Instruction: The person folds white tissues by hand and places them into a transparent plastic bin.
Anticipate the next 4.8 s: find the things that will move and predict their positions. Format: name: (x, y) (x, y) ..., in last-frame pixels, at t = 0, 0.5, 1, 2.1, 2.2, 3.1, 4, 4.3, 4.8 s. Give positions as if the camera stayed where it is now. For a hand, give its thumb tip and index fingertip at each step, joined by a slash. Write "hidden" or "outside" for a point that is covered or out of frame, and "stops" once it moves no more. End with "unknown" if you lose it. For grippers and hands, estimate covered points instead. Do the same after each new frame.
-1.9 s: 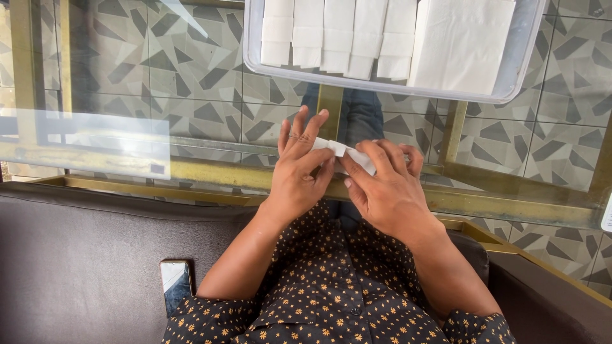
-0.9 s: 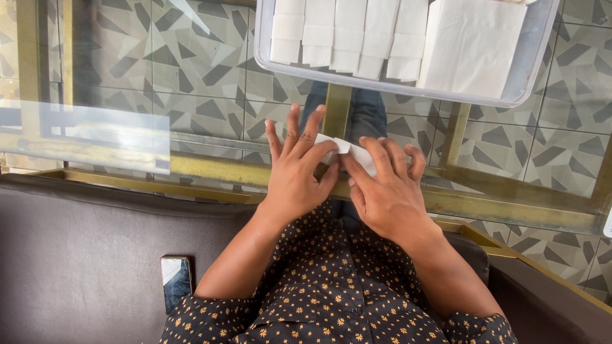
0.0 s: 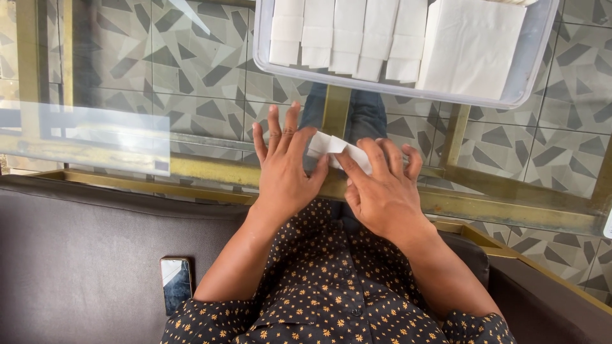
left hand: (325, 158)/(313, 132) (325, 157)/(324, 137) (326, 165)/(330, 143) (331, 161)/(325, 133) (332, 163)/(333, 136) (333, 163)/(334, 139) (320, 157)/(327, 151) (320, 158)/(332, 152) (318, 157)/(328, 147)
right hand: (354, 178)/(344, 156) (359, 175)/(351, 159) (344, 167)/(335, 151) (347, 163)/(344, 150) (345, 163)/(341, 152) (356, 158)/(352, 150) (346, 161)/(339, 155) stops

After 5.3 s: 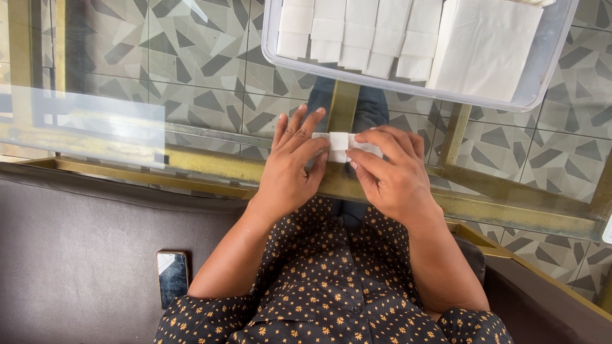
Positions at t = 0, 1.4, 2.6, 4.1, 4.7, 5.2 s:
left hand: (325, 152)/(330, 145) (330, 156)/(335, 149) (332, 155)/(343, 150) (327, 190)/(342, 159) (323, 192)/(339, 164) (320, 190)/(338, 165)
right hand: (354, 158)/(350, 156) (357, 144)/(348, 137) (344, 146)/(339, 142) (353, 144)/(354, 145) (343, 158)/(338, 146) (344, 153)/(341, 142)

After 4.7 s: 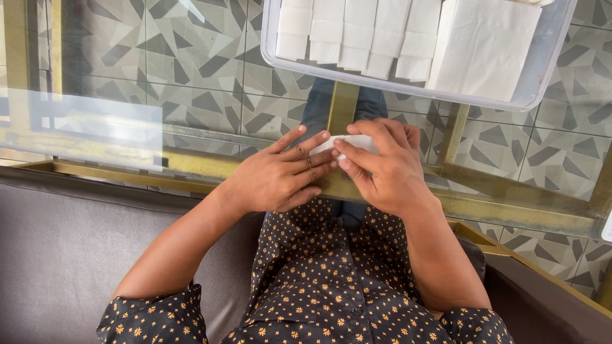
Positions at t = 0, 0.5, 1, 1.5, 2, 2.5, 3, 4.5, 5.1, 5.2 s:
narrow folded white tissue: (343, 147) (344, 148) (343, 150) (342, 150) (343, 147) (345, 145) (345, 145) (352, 187) (360, 144) (362, 144)
left hand: (323, 192)/(338, 164) (320, 190)/(337, 165) (331, 151)/(328, 145) (329, 158)/(327, 151) (337, 152)/(325, 147) (335, 148)/(327, 144) (336, 154)/(324, 147) (331, 192)/(346, 184) (359, 173)/(363, 134) (364, 173)/(365, 133)
right hand: (342, 157)/(337, 145) (342, 153)/(340, 142) (343, 152)/(340, 141) (345, 165)/(338, 144) (339, 177)/(339, 139) (359, 174)/(370, 130) (366, 169)/(369, 130) (356, 193)/(359, 187) (338, 186)/(360, 138) (344, 186)/(369, 139)

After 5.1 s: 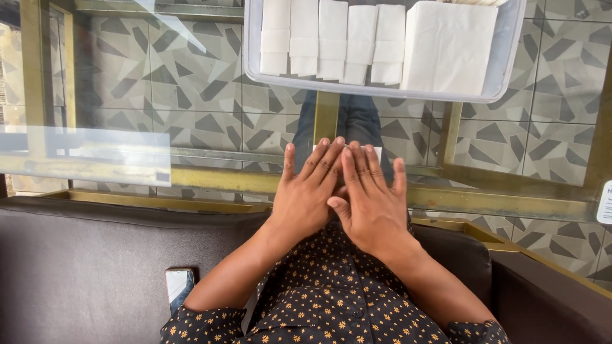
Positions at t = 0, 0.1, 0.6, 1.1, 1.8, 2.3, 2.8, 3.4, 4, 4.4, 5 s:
narrow folded white tissue: (346, 158) (348, 157) (350, 158) (349, 155) (345, 157) (343, 159) (351, 164) (359, 142) (418, 3) outside outside
left hand: (348, 184)/(347, 148) (352, 184)/(349, 147) (352, 184)/(350, 146) (351, 186)/(348, 145) (344, 191)/(337, 152) (307, 177)/(309, 153) (339, 175)/(337, 151) (356, 151)/(341, 133) (404, 201)/(409, 200) (397, 197)/(411, 198) (403, 201)/(419, 200)
right hand: (329, 199)/(345, 152) (335, 198)/(356, 152) (336, 193)/(355, 149) (332, 194)/(350, 147) (341, 190)/(349, 150) (370, 160)/(383, 139) (361, 176)/(361, 154) (370, 169)/(402, 120) (421, 15)/(437, 15) (383, 2)/(385, 2) outside

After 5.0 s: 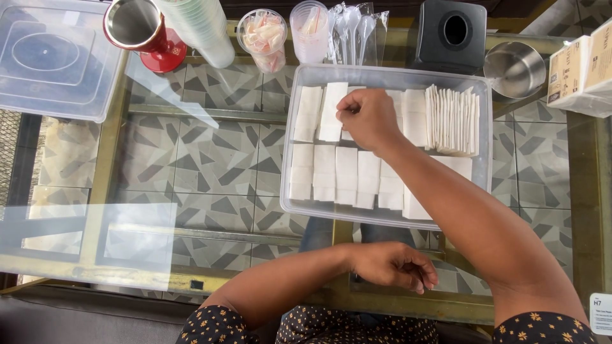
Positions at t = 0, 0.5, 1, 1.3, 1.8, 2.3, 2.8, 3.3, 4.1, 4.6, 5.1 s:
square white tissue: (437, 187) (437, 187) (437, 187) (437, 187) (437, 187) (437, 187) (437, 187) (437, 187) (445, 186) (464, 209) (527, 258)
left hand: (418, 286)/(433, 285) (422, 288)/(436, 284) (421, 282)/(435, 279) (426, 282)/(440, 275) (470, 310)/(479, 304) (469, 205)/(474, 189) (471, 201)/(476, 189) (472, 197)/(465, 185) (460, 189)/(470, 182) (467, 192)/(478, 186) (467, 202)/(520, 205)
right hand: (339, 113)/(337, 113) (331, 119)/(330, 115) (451, 127)/(445, 122) (511, 128)/(512, 128) (492, 133)/(495, 129) (494, 128)/(490, 128) (494, 128)/(491, 131) (487, 126)/(484, 128) (490, 125)/(485, 129) (490, 123)/(486, 126) (496, 121)/(513, 108)

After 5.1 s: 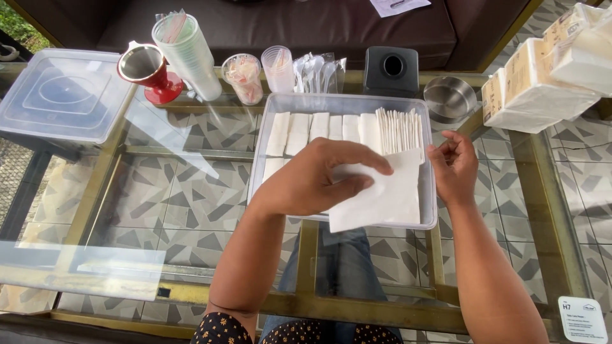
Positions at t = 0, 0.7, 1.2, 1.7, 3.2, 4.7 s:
square white tissue: (378, 191) (345, 209) (339, 249) (345, 259) (342, 235) (339, 237)
left hand: (366, 178)/(393, 172) (340, 206)/(354, 189) (326, 240)/(341, 227) (325, 252)/(332, 240) (335, 249)/(333, 222) (323, 244)/(323, 225)
right hand: (430, 147)/(443, 137) (372, 211)/(376, 181) (366, 239)/(362, 241) (354, 244)/(351, 240) (351, 252)/(354, 224) (350, 250)/(350, 235)

